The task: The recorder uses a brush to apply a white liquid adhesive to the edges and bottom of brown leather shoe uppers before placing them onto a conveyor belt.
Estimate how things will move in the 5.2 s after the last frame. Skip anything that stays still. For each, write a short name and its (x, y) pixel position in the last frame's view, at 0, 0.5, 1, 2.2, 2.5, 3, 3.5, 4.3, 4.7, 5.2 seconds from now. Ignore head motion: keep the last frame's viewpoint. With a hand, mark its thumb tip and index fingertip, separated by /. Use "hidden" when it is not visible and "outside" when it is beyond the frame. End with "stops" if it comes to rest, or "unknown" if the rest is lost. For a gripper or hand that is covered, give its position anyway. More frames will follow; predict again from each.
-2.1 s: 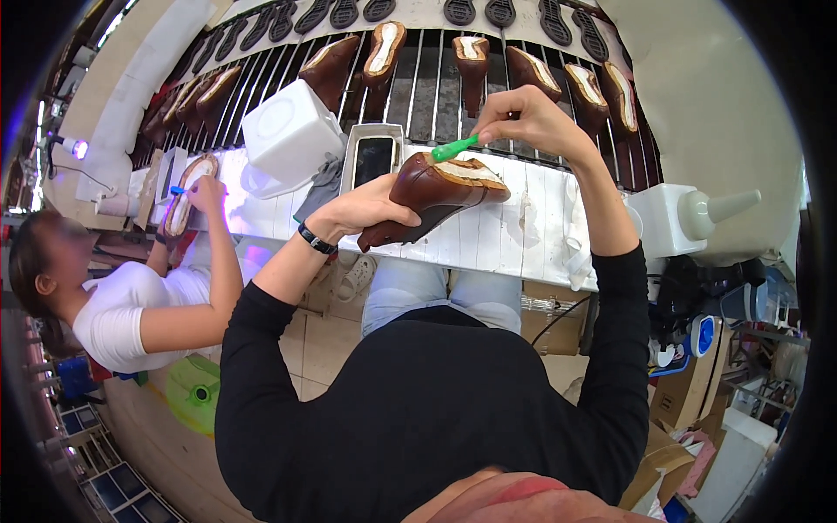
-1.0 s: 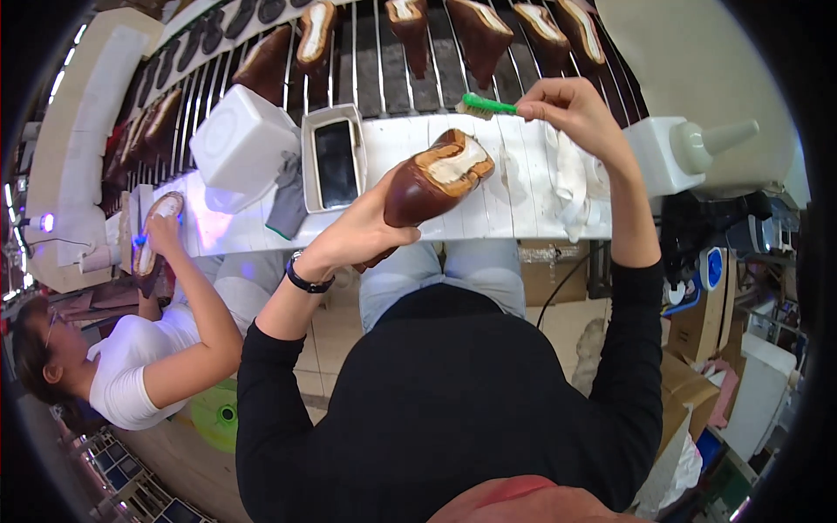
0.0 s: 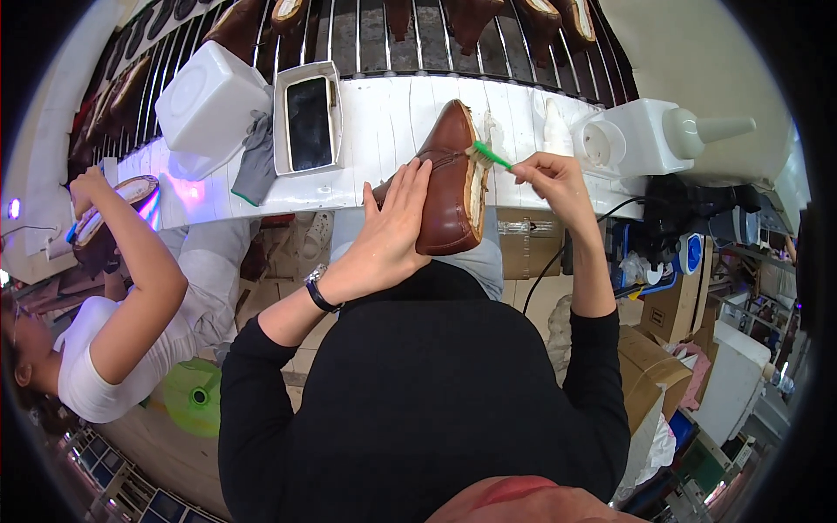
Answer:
green brush: (493, 157) (489, 170) (541, 139) (550, 167) (543, 169) (509, 164) (523, 176) (508, 168) (503, 163) (541, 152)
brown leather boot upper: (447, 180) (446, 183) (459, 158) (450, 134) (395, 92) hidden (184, 53) (162, 50) stops
brown leather boot upper: (286, 18) (286, 18) (286, 18) (286, 18) (286, 18) (286, 18) (286, 18) outside outside hidden
left hand: (428, 250)/(424, 164) (434, 252)/(425, 174) (413, 202)/(446, 157) (420, 197)/(420, 140) (393, 129)/(378, 109) outside (193, 85)/(182, 92) (287, 28)/outside outside outside
right hand: (516, 171)/(517, 180) (510, 194)/(511, 199) (549, 162)/(546, 165) (551, 176)/(538, 174) (549, 170)/(536, 160) (511, 175)/(492, 163) (521, 191)/(510, 183) (507, 182)/(491, 177) (503, 181)/(488, 173) (537, 167)/(526, 149)

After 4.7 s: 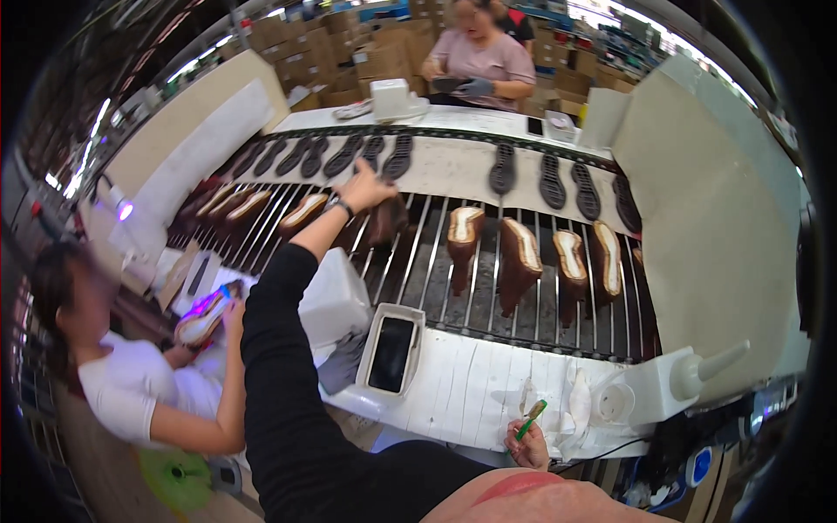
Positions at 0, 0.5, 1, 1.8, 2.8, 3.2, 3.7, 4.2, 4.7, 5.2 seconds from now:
green brush: (530, 420) (561, 415) (613, 421) (618, 419) (509, 424) (495, 442) (540, 382) (540, 382) (504, 433) (514, 417)
brown leather boot upper: (383, 216) (431, 285) (492, 389) (476, 352) (473, 435) stops
left hand: (394, 188)/(358, 166) (426, 247)/(375, 195) (491, 438)/(502, 421) (493, 388)/(473, 344) (479, 443)/(469, 403) (488, 453)/(472, 415) (494, 456)/(471, 426) (495, 455)/(472, 421) (494, 452)/(473, 414) (491, 444)/(480, 410)
right hand: (525, 434)/(515, 426) (553, 427)/(550, 411) (615, 440)/(619, 440) (616, 434)/(616, 433) (514, 447)/(518, 442) (501, 457)/(508, 451) (545, 402)/(547, 404) (546, 400)/(547, 403) (512, 449)/(514, 449) (518, 445)/(522, 441)

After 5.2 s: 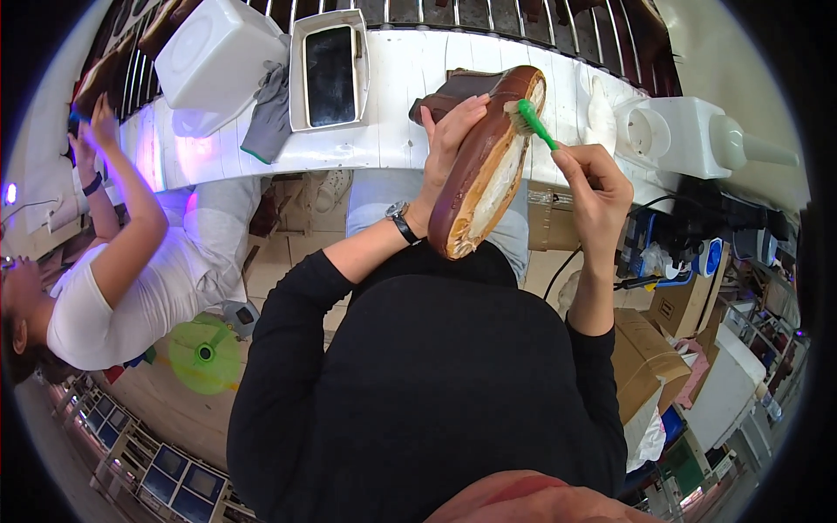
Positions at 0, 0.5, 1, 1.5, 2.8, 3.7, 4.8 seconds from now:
green brush: (536, 124) (522, 175) (526, 161) (544, 147) (583, 4) (655, 167) (637, 142)
brown leather boot upper: (484, 157) (482, 151) (485, 155) (506, 127) (525, 73) (479, 129) (452, 141)
left hand: (504, 168)/(482, 115) (508, 166)/(477, 96) (506, 182)/(495, 97) (499, 181)/(534, 85) (486, 101)/(530, 74) (459, 144)/(427, 90) (451, 220)/(413, 142)
right hand: (550, 167)/(554, 161) (544, 202)/(545, 200) (550, 190)/(553, 185) (571, 170)/(583, 150) (631, 39)/(636, 38) (644, 190)/(645, 184) (638, 165)/(639, 161)

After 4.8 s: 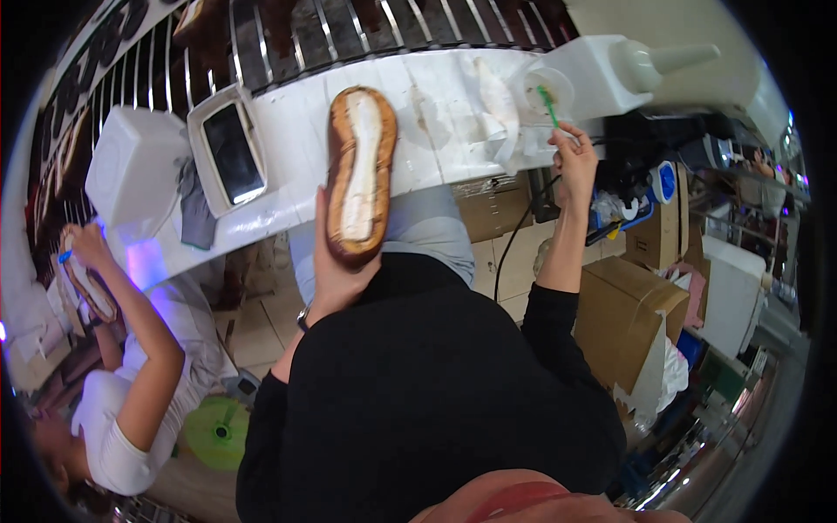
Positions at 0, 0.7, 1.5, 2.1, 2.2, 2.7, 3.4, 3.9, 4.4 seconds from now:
green brush: (549, 109) (416, 141) (402, 104) (402, 118) (410, 128) (422, 191) (411, 126) (402, 110) (434, 222)
brown leather boot upper: (358, 177) (391, 178) stops
left hand: (380, 251)/(324, 190) (425, 254)/(357, 185) stops
right hand: (557, 131)/(557, 126) (440, 151)/(442, 145) (424, 97)/(432, 101) (426, 115)/(434, 114) (433, 125)/(439, 124) (448, 183)/(447, 179) (439, 129)/(442, 127) (428, 111)/(433, 109) (456, 211)/(460, 205)

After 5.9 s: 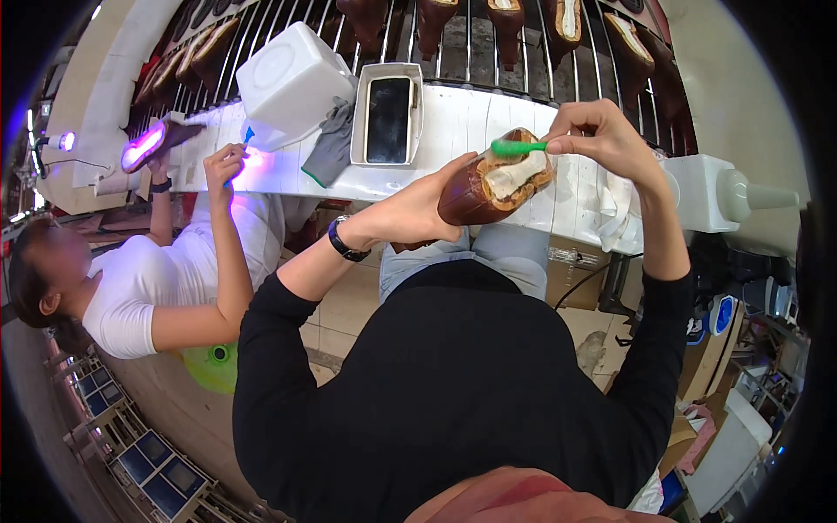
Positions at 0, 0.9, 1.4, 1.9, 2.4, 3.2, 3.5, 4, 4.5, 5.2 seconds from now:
green brush: (519, 146) (516, 171) (529, 148) (543, 145) (504, 150) (548, 196) (539, 175) (542, 185) (535, 157) (566, 143)
brown leather boot upper: (489, 183) (498, 184) (497, 177) (487, 171) (494, 173) (506, 180) (509, 183) (499, 184) (489, 166) (325, 7)
left hand: (460, 234)/(475, 155) (471, 238)/(481, 154) (466, 227)/(486, 168) (461, 216)/(478, 165) (466, 215)/(481, 166) (478, 236)/(485, 153) (480, 236)/(495, 156) (474, 229)/(499, 149) (456, 209)/(485, 156) (329, 53)/(312, 34)
right hand: (551, 151)/(555, 147) (546, 172)/(545, 159) (562, 141)/(561, 129) (570, 138)/(571, 126) (535, 137)/(536, 128) (576, 195)/(572, 181) (568, 184)/(567, 174) (567, 181)/(567, 169) (562, 134)/(565, 120) (573, 164)/(573, 164)

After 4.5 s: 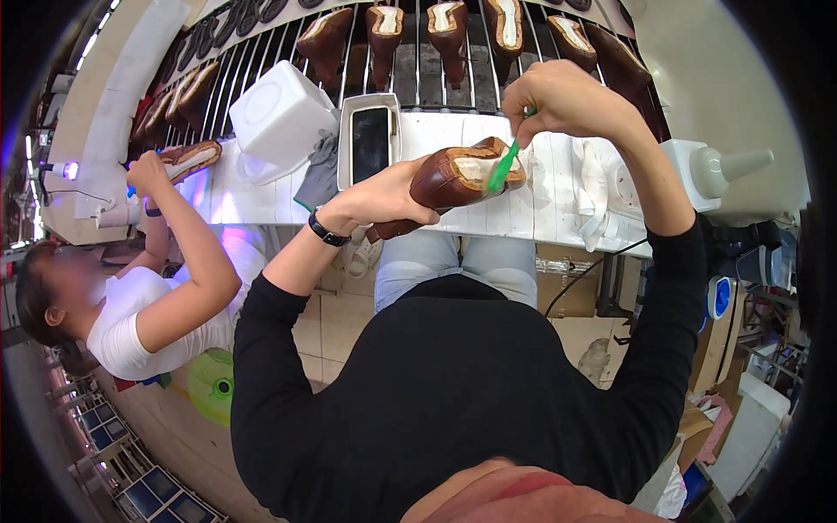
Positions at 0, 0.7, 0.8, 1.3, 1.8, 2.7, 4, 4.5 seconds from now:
green brush: (505, 166) (540, 153) (530, 165) (534, 179) (536, 175) (618, 180) (592, 192) (521, 207)
brown leather boot upper: (460, 179) (303, 48) (249, 10) (272, 55) (272, 48) (272, 48) hidden hidden
brown leather boot upper: (383, 38) (383, 38) (383, 38) (383, 38) (380, 34) (409, 82) (470, 216) (489, 221)
left hand: (435, 223)/(459, 172) (311, 88)/(295, 72) (262, 32)/(242, 23) (274, 81)/(260, 80) (395, 41)/(356, 14) (393, 83)/(332, 57) (503, 239)/(464, 174) (507, 236)/(483, 181)
right hand: (527, 141)/(529, 128) (548, 172)/(549, 171) (538, 183)/(539, 181) (541, 192)/(543, 190) (541, 190)/(543, 187) (618, 203)/(624, 202) (595, 209)/(591, 199) (532, 234)/(535, 222)

